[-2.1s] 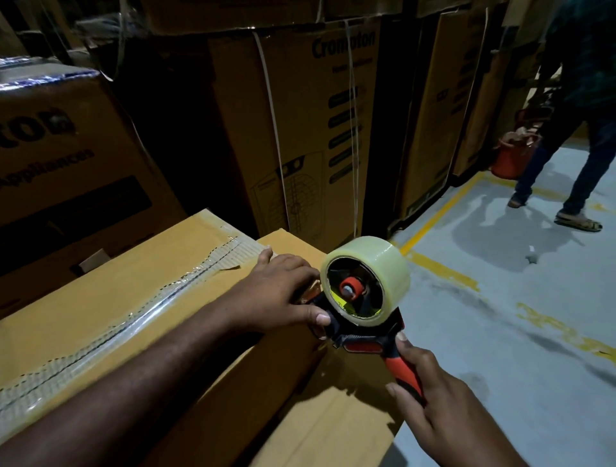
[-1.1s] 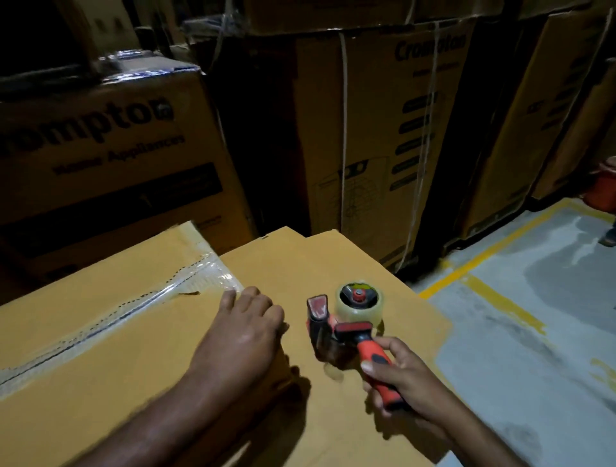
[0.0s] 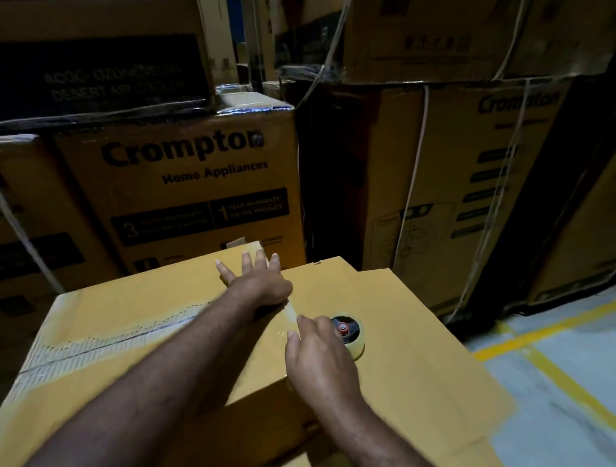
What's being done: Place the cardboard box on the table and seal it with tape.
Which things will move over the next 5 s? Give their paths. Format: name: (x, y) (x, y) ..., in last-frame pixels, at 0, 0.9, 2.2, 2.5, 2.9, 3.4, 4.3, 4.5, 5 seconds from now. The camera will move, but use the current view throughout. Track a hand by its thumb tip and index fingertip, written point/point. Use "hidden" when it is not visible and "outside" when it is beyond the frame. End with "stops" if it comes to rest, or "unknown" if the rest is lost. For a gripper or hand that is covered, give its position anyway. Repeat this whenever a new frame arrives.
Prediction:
brown cardboard box with torn seam: (159, 361) (159, 361) (159, 361) (159, 361) (165, 377) (191, 375) (187, 372) (187, 374) (166, 370)
left hand: (285, 279)/(273, 250) (270, 237)/(261, 242) (258, 237)/(252, 242) (193, 286)/(197, 267) (43, 360)/(42, 371) (54, 362)/(44, 398) (34, 368)/(35, 401) (45, 359)/(56, 378) (79, 307)/(88, 312)
right hand: (291, 324)/(298, 303) (279, 283)/(279, 284) (254, 312)/(289, 281) (259, 311)/(291, 277) (216, 300)/(245, 305) (49, 385)/(79, 373) (58, 400)/(57, 379) (138, 346)/(138, 333) (231, 333)/(254, 295)

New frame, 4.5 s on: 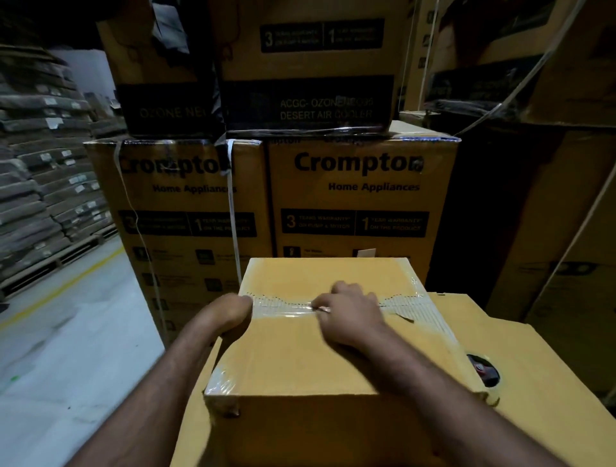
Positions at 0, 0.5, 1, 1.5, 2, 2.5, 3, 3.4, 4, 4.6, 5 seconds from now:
brown cardboard box with torn seam: (337, 347) (327, 335) (305, 339) (296, 343) (306, 366) (435, 325) outside outside outside outside outside
left hand: (248, 297)/(247, 314) (265, 268)/(266, 274) (266, 274)/(254, 266) (318, 327)/(305, 297) (310, 407)/(223, 393) (317, 354)/(309, 310) outside outside outside outside outside
right hand: (316, 309)/(312, 300) (390, 324)/(407, 300) (356, 369)/(378, 362) (366, 315)/(389, 292) (381, 306)/(405, 289) (536, 318)/(532, 266) outside outside outside outside outside

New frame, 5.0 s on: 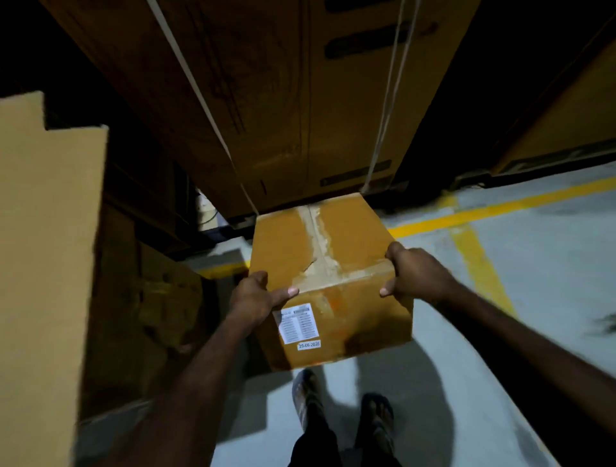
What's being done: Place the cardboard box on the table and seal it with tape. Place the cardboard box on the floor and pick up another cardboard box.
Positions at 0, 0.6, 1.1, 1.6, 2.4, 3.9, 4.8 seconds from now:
brown cardboard box with torn seam: (330, 279) (304, 266) (300, 261) (294, 300) hidden hidden hidden
left hand: (299, 288)/(276, 280) (295, 309)/(278, 301) (299, 293)/(286, 293) (302, 346)/(282, 324) unknown
right hand: (376, 295)/(391, 259) (349, 301)/(348, 287) (333, 286)/(339, 284) (292, 303)/(288, 302) unknown

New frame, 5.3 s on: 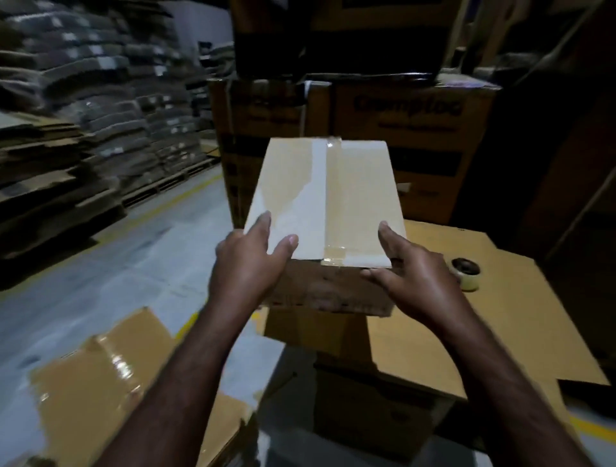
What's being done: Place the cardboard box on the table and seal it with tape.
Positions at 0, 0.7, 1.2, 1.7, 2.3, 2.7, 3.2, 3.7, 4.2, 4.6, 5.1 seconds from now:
red and black tape dispenser: (462, 275) (462, 275) (446, 277) (480, 230) (404, 204) (412, 199) (402, 197) (409, 195) (403, 200) (381, 207) (382, 216)
small cardboard box with white top: (327, 221) (366, 258) (374, 264) stops
left hand: (292, 235)/(266, 211) (391, 285)/(389, 251) (405, 282)/(394, 246) (411, 278)/(406, 247) (368, 177)/(386, 202) (378, 217)/(382, 216) (377, 218)/(381, 222) (386, 207)/(384, 229) (371, 203)/(370, 209) (364, 193)/(362, 193) (361, 205)/(359, 210)
right hand: (362, 269)/(383, 217) (414, 275)/(416, 267) (436, 284)/(441, 292) (473, 240)/(483, 232) (409, 223)/(420, 201) (406, 224)/(422, 201) (403, 223)/(410, 196) (412, 218)/(422, 195) (403, 224)/(417, 200) (376, 230)/(386, 208) (376, 244)/(384, 220)

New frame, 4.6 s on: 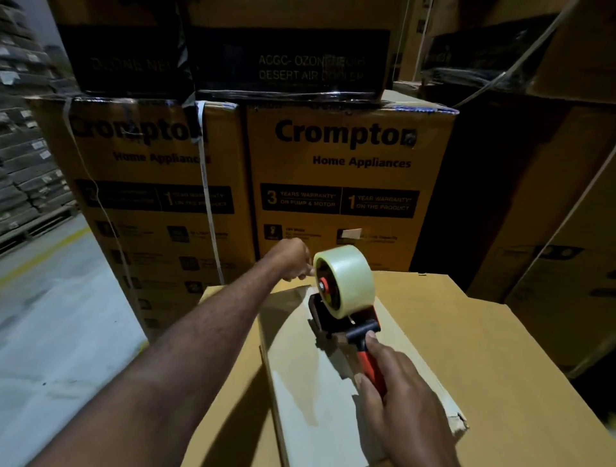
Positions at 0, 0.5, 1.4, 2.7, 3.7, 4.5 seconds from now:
red and black tape dispenser: (346, 308) (343, 311) (344, 308) (372, 383) outside outside
left hand: (313, 268)/(310, 269) (310, 280)/(307, 286) (324, 293)/(318, 303) outside/(344, 407) outside/(362, 384) outside/(387, 424)
right hand: (352, 375)/(361, 327) (352, 387)/(358, 339) (355, 360)/(365, 324) (396, 465)/(387, 394) outside outside

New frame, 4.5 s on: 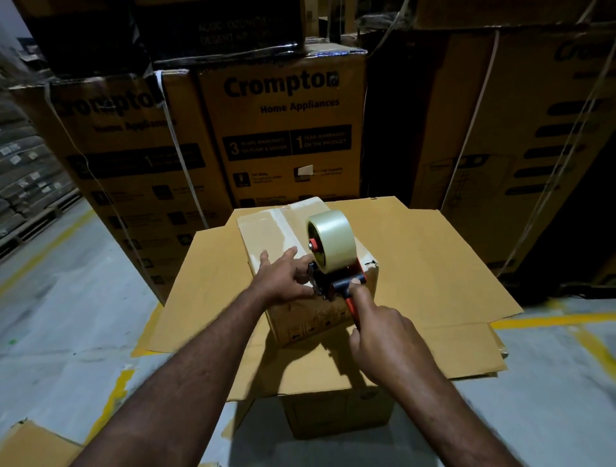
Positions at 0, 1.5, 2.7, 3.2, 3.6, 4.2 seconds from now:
red and black tape dispenser: (335, 266) (338, 285) (380, 212) (334, 221) (342, 220) (354, 176)
small cardboard box with white top: (304, 270) (304, 270) (300, 251) (278, 240) (278, 240) (287, 246)
left hand: (314, 290)/(319, 264) (310, 273)/(314, 281) (297, 280)/(303, 270) (309, 249)/(311, 232) (321, 209)/(322, 198) (333, 207)/(335, 213)
right hand: (354, 320)/(351, 273) (352, 346)/(358, 297) (372, 250)/(387, 221) (316, 242)/(330, 232) (325, 244)/(340, 234) (354, 193)/(361, 180)

